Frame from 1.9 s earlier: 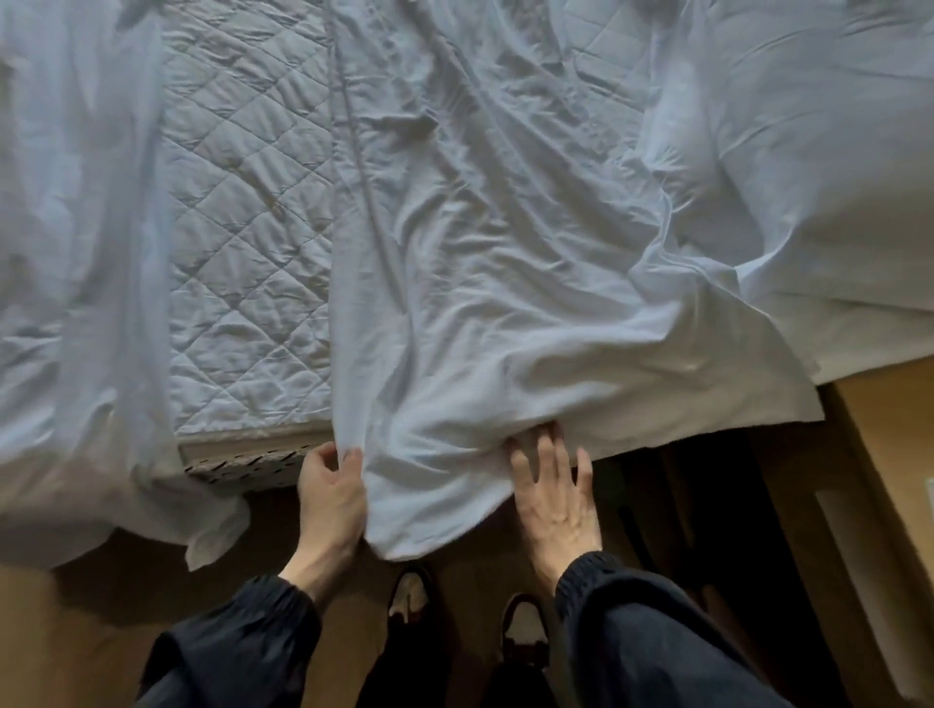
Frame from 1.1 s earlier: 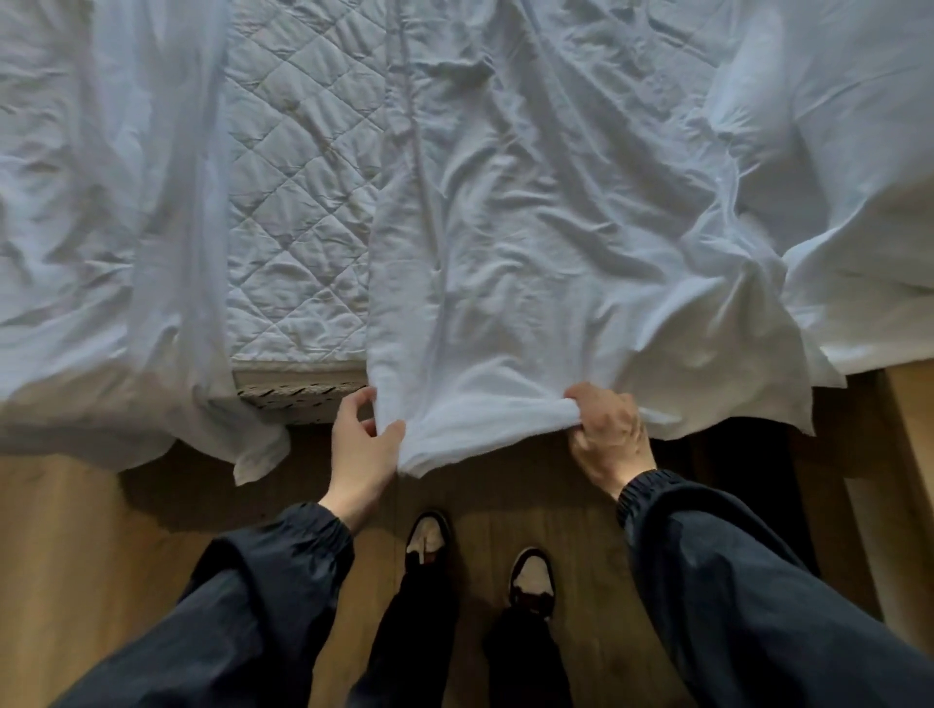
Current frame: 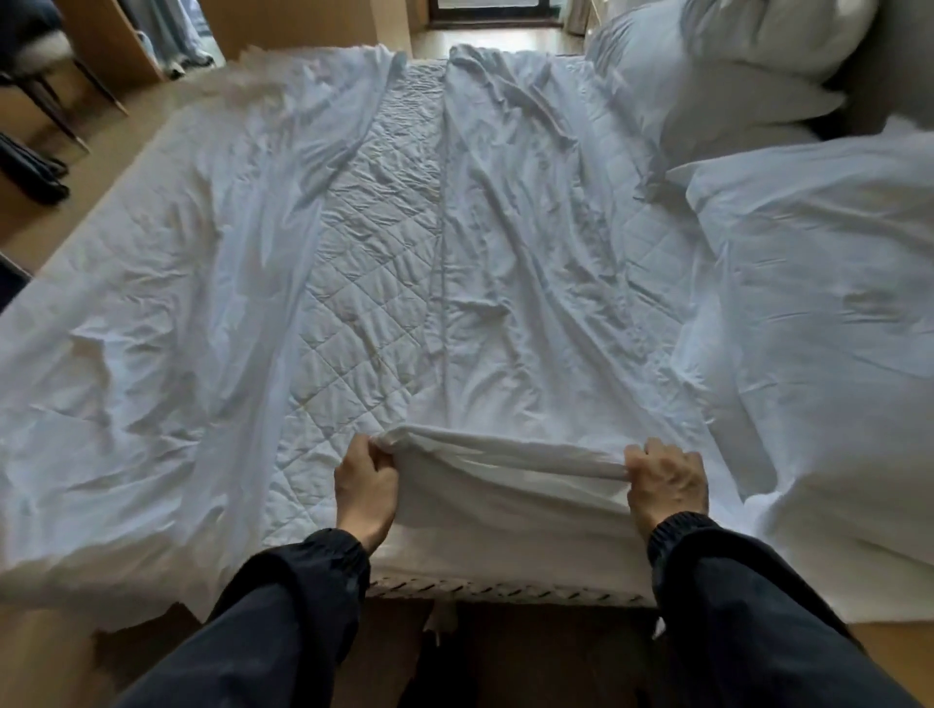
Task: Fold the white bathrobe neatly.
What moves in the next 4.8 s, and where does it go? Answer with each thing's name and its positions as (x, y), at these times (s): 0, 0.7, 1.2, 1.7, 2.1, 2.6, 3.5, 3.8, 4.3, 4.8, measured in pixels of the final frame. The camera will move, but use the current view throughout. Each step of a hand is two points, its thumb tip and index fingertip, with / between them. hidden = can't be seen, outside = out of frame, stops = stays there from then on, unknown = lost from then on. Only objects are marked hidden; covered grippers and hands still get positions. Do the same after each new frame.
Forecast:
long white linen (bathrobe): (533, 277) (511, 247) (531, 304) (537, 307) (536, 279) (532, 276) (540, 306) (549, 298) (514, 249) (484, 362)
left hand: (376, 449)/(385, 459) (448, 384)/(449, 351) (490, 447)/(479, 396) (510, 379)/(499, 372) (502, 313)/(493, 315) (498, 304)/(487, 303) (481, 446)/(487, 382) (473, 409)/(482, 400) (408, 396)/(428, 396) (364, 623)/(381, 619)
right hand: (662, 509)/(645, 493) (535, 430)/(539, 381) (667, 406)/(651, 392) (576, 383)/(592, 393) (619, 343)/(617, 333) (627, 334)/(618, 318) (604, 412)/(595, 413) (615, 388)/(609, 400) (597, 402)/(582, 402) (579, 670)/(561, 643)

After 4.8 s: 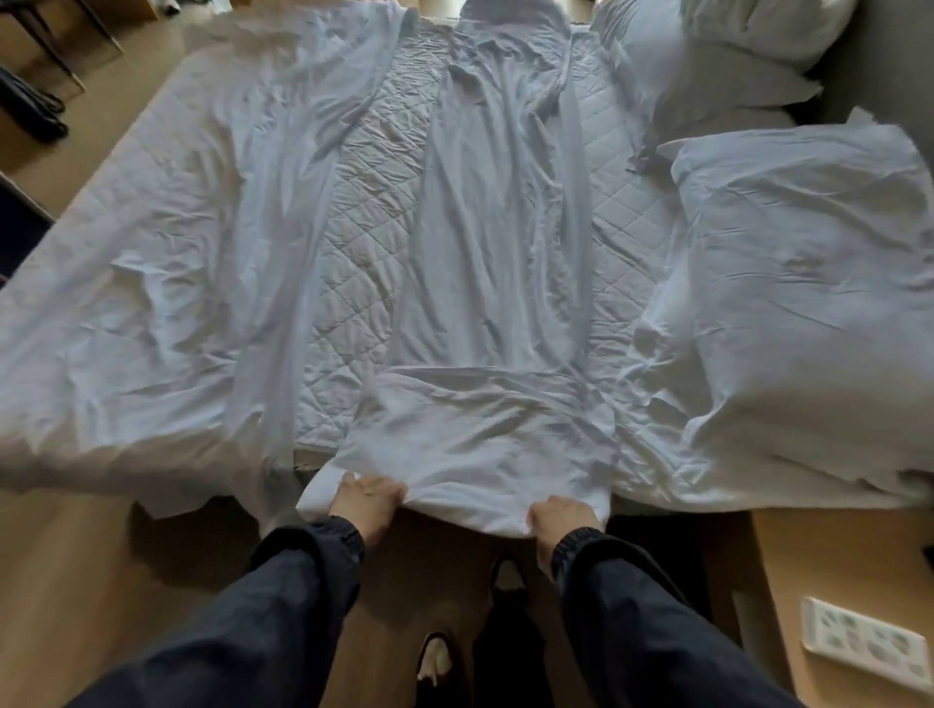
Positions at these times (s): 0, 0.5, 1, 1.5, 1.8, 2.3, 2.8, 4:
long white linen (bathrobe): (489, 299) (497, 267) (510, 228) (507, 277) (505, 282) (503, 280) (492, 262) (501, 218)
left hand: (388, 492)/(399, 493) (405, 363)/(412, 366) (446, 278)/(454, 257) (424, 365)/(432, 331) (451, 388)/(465, 348) (411, 372)/(433, 355) (387, 369)/(423, 350) (430, 282)/(442, 261)
right hand: (549, 522)/(537, 510) (580, 390)/(564, 386) (572, 285)/(568, 272) (604, 365)/(598, 343) (514, 381)/(519, 352) (543, 377)/(529, 375) (543, 376)/(530, 378) (533, 307)/(523, 272)

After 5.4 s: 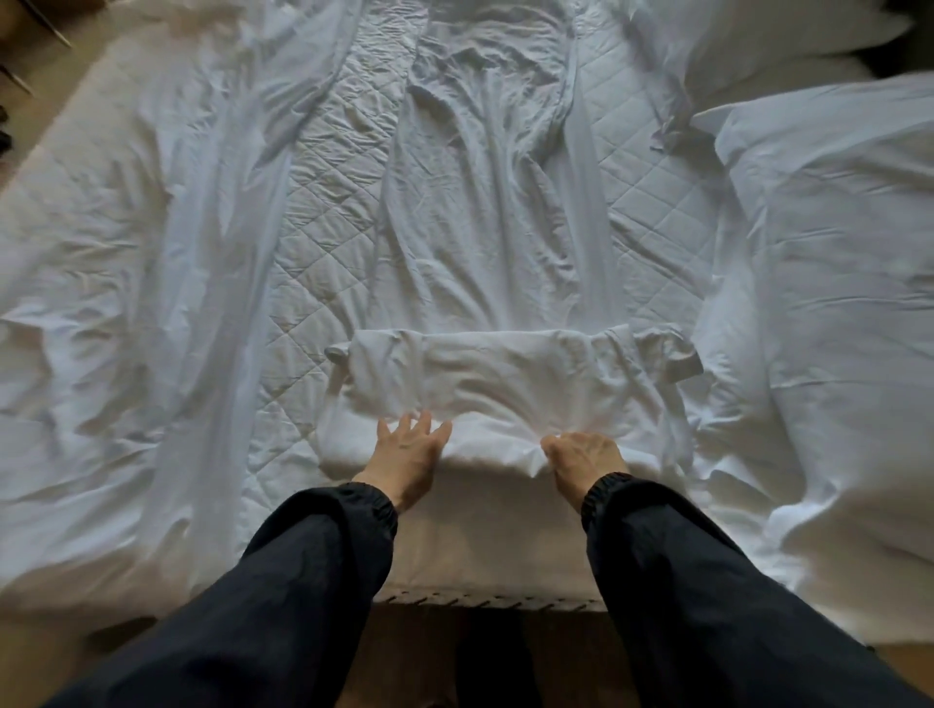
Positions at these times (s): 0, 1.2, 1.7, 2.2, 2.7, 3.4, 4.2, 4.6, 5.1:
long white linen (bathrobe): (496, 292) (490, 249) (485, 301) (484, 308) (487, 301) (477, 368) (486, 333) (487, 344) (489, 351)
left hand: (404, 450)/(445, 415) (427, 344)/(422, 304) (441, 375)/(425, 339) (438, 448)/(438, 375) (406, 442)/(450, 393) (403, 519)/(415, 512) (445, 394)/(437, 354) (446, 397)/(439, 356) (435, 476)/(444, 405)
right hand: (570, 446)/(552, 449) (530, 354)/(518, 315) (520, 378)/(532, 344) (537, 460)/(525, 393) (544, 417)/(540, 419) (549, 517)/(541, 516) (497, 398)/(503, 362) (495, 400)/(503, 361) (536, 477)/(513, 414)

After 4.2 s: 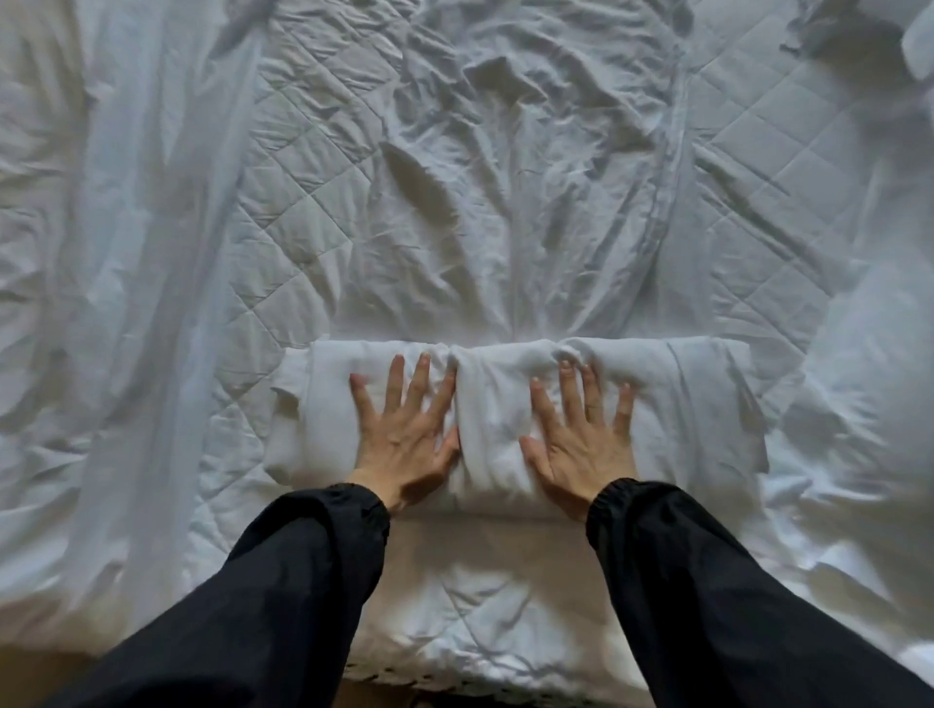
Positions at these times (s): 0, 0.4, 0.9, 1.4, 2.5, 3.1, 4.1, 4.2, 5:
long white linen (bathrobe): (518, 336) (517, 345) (520, 357) (501, 399) (503, 358) (508, 300) (495, 465) (497, 488) (505, 347)
left hand: (456, 421)/(449, 360) (458, 415)/(451, 357) (438, 518)/(455, 430) (374, 521)/(442, 464) (360, 392)/(385, 323) (453, 439)/(451, 338) (375, 575)/(441, 518) (370, 592)/(441, 537) (412, 327)/(402, 262)
right hand: (527, 433)/(539, 374) (522, 425)/(537, 368) (569, 529)/(545, 444) (575, 529)/(541, 471) (562, 402)/(561, 351) (531, 436)/(523, 348) (540, 586)/(512, 540) (542, 618)/(512, 569) (576, 356)/(577, 290)

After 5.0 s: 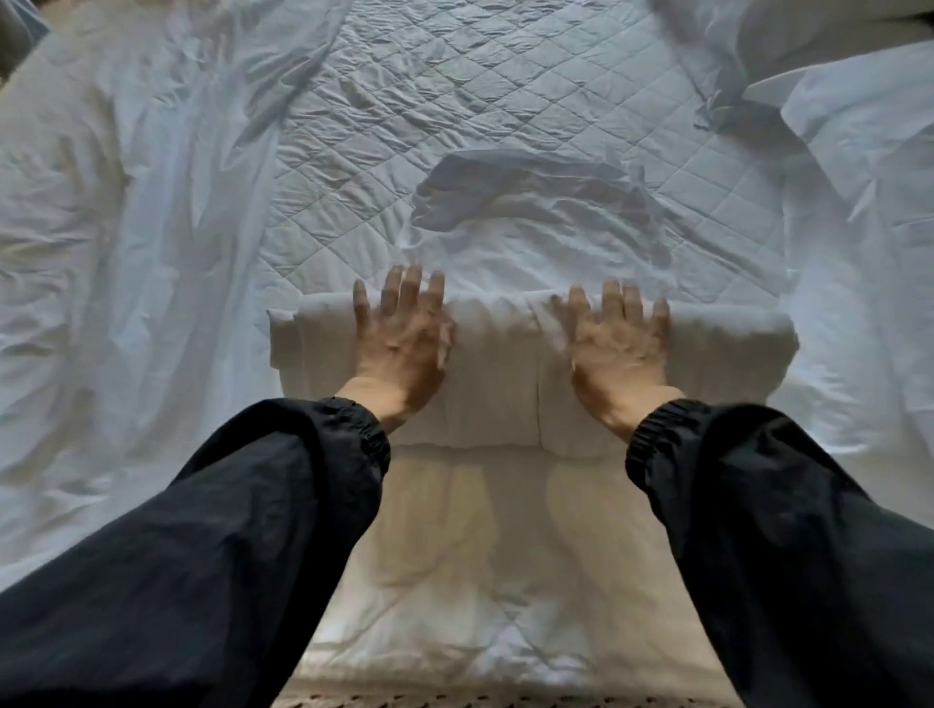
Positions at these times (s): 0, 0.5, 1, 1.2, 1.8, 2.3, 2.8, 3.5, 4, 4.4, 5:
long white linen (bathrobe): (528, 336) (523, 313) (518, 319) (522, 321) (525, 325) (527, 408) (531, 439) (519, 298) (519, 284) (517, 287) (513, 290)
left hand: (445, 324)/(434, 269) (481, 323)/(471, 279) (481, 326)/(474, 283) (484, 360)/(472, 304) (446, 409)/(477, 335) (431, 491)/(486, 421) (442, 494)/(465, 450) (481, 298)/(474, 240) (490, 293)/(484, 244) (488, 299)/(481, 250) (489, 302)/(478, 256)
right hand: (590, 338)/(583, 283) (564, 317)/(576, 285) (560, 319)/(574, 288) (550, 359)/(555, 319) (588, 414)/(579, 376) (601, 482)/(597, 483) (614, 490)/(615, 492) (560, 296)/(575, 251) (541, 274)/(564, 234) (537, 279)/(560, 239) (538, 297)/(550, 260)

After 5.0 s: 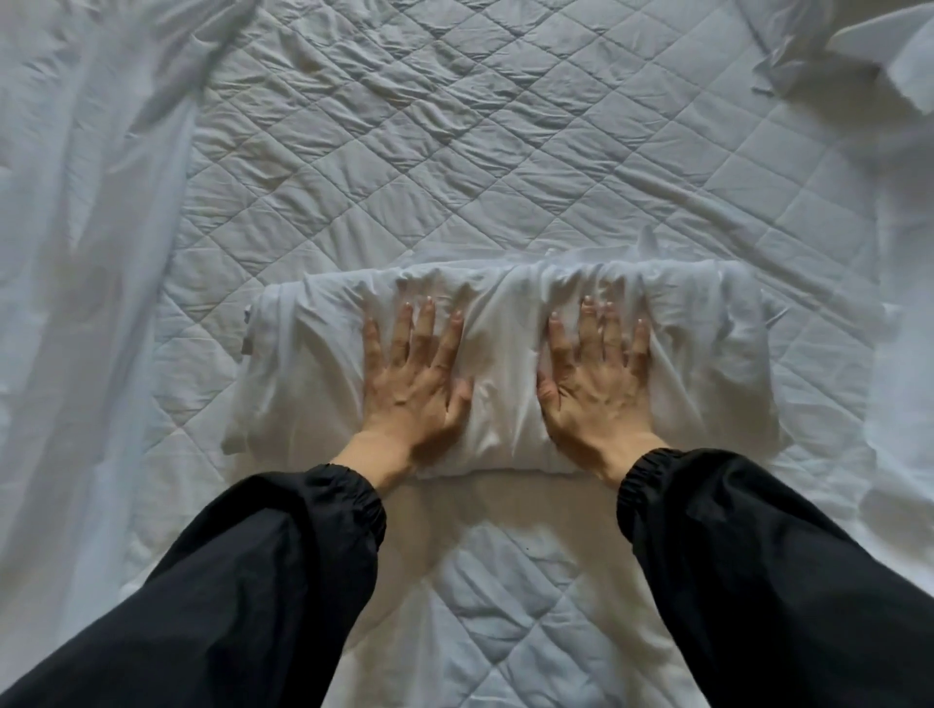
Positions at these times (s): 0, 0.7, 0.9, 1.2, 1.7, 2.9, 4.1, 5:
long white linen (bathrobe): (504, 368) (499, 395) (453, 463) (410, 539) (457, 561) (554, 584) hidden hidden
white bed sheet: (80, 292) (80, 292) (80, 292) (80, 292) (80, 292) (80, 292) (80, 292) (155, 329)
left hand: (470, 373)/(455, 305) (392, 478)/(381, 380) (307, 470)/(268, 388) (336, 480)/(303, 464) (377, 476)/(332, 441) (347, 632)/(362, 545) outside outside
right hand: (541, 365)/(558, 307) (578, 474)/(560, 441) (442, 587)/(442, 541) (375, 508)/(423, 493) (452, 458)/(516, 429) (377, 678)/(407, 566) outside outside

